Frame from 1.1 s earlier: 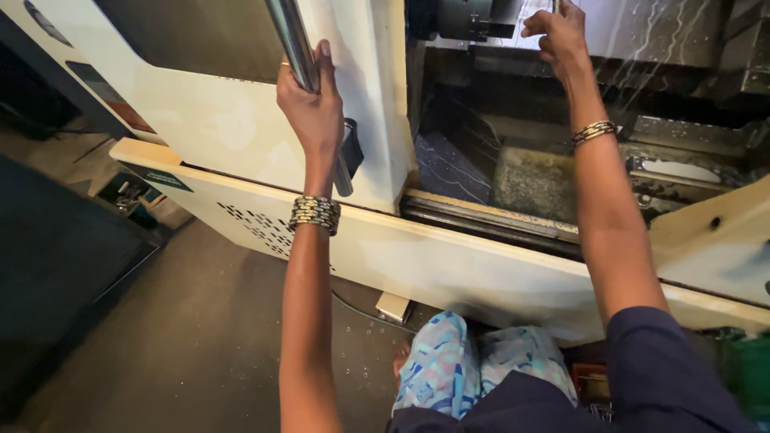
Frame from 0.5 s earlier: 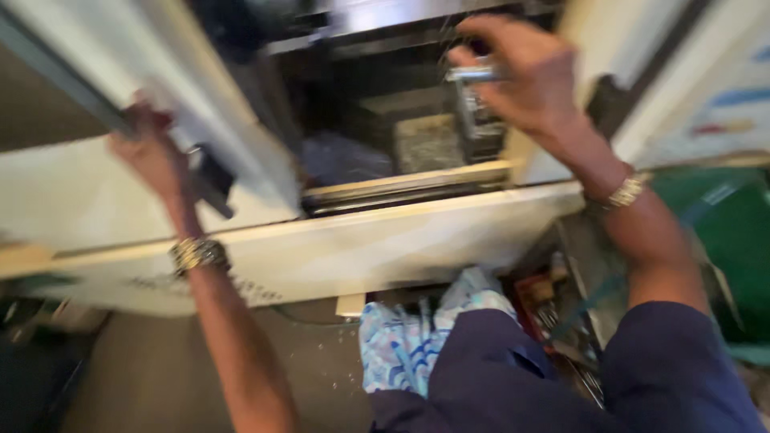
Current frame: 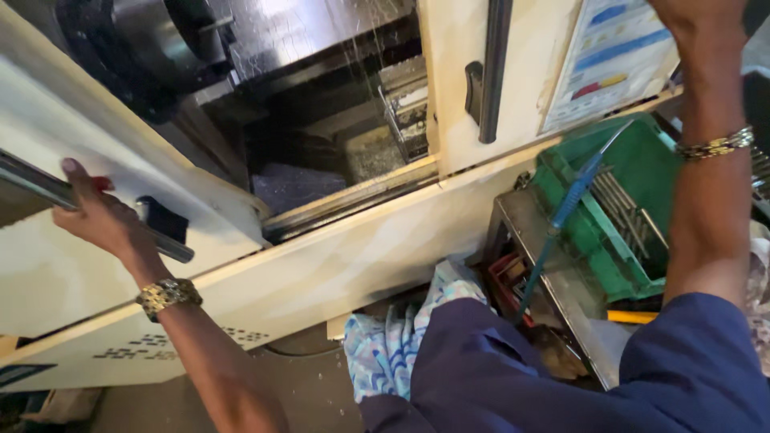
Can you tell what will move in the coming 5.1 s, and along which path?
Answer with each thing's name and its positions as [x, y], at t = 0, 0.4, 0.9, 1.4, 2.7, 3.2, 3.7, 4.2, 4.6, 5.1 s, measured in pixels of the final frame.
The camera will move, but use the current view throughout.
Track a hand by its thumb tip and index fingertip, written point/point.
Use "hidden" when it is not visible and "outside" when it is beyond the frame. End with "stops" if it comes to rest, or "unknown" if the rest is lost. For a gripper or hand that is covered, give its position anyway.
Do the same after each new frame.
cream sliding machine door with window: [48, 229] [131, 186] [225, 145] [319, 100] [317, 108] stops
shiny machined metal rod: [431, 118] [478, 146] [519, 170] [502, 191] [478, 188] [478, 194] [467, 191] [448, 200] [464, 200] [459, 196]
left hand: [64, 161]/[98, 187] [183, 139]/[188, 156] [305, 117]/[285, 112] [413, 85]/[375, 64] [477, 192]/[460, 178] [486, 199]/[469, 177] [454, 207]/[427, 184] [450, 203]/[432, 185] [459, 201]/[441, 182] [461, 196]/[440, 179]

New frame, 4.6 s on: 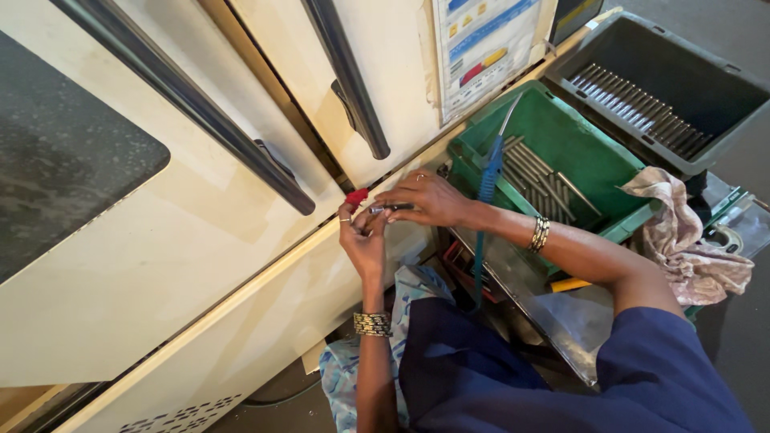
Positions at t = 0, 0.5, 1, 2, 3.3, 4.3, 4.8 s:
shiny machined metal rod: [390, 208] [383, 207] [395, 195] [412, 171] [411, 167] [391, 193] [400, 192]
left hand: [385, 211]/[361, 196] [384, 207]/[357, 195] [390, 195]/[365, 188] [413, 188]/[386, 181] [405, 197]/[370, 184] [377, 192]/[357, 173] [388, 193]/[370, 174]
right hand: [392, 220]/[381, 200] [394, 218]/[389, 201] [402, 206]/[395, 197] [415, 175]/[409, 174] [418, 163]/[410, 160] [404, 213]/[403, 177] [406, 206]/[408, 184]

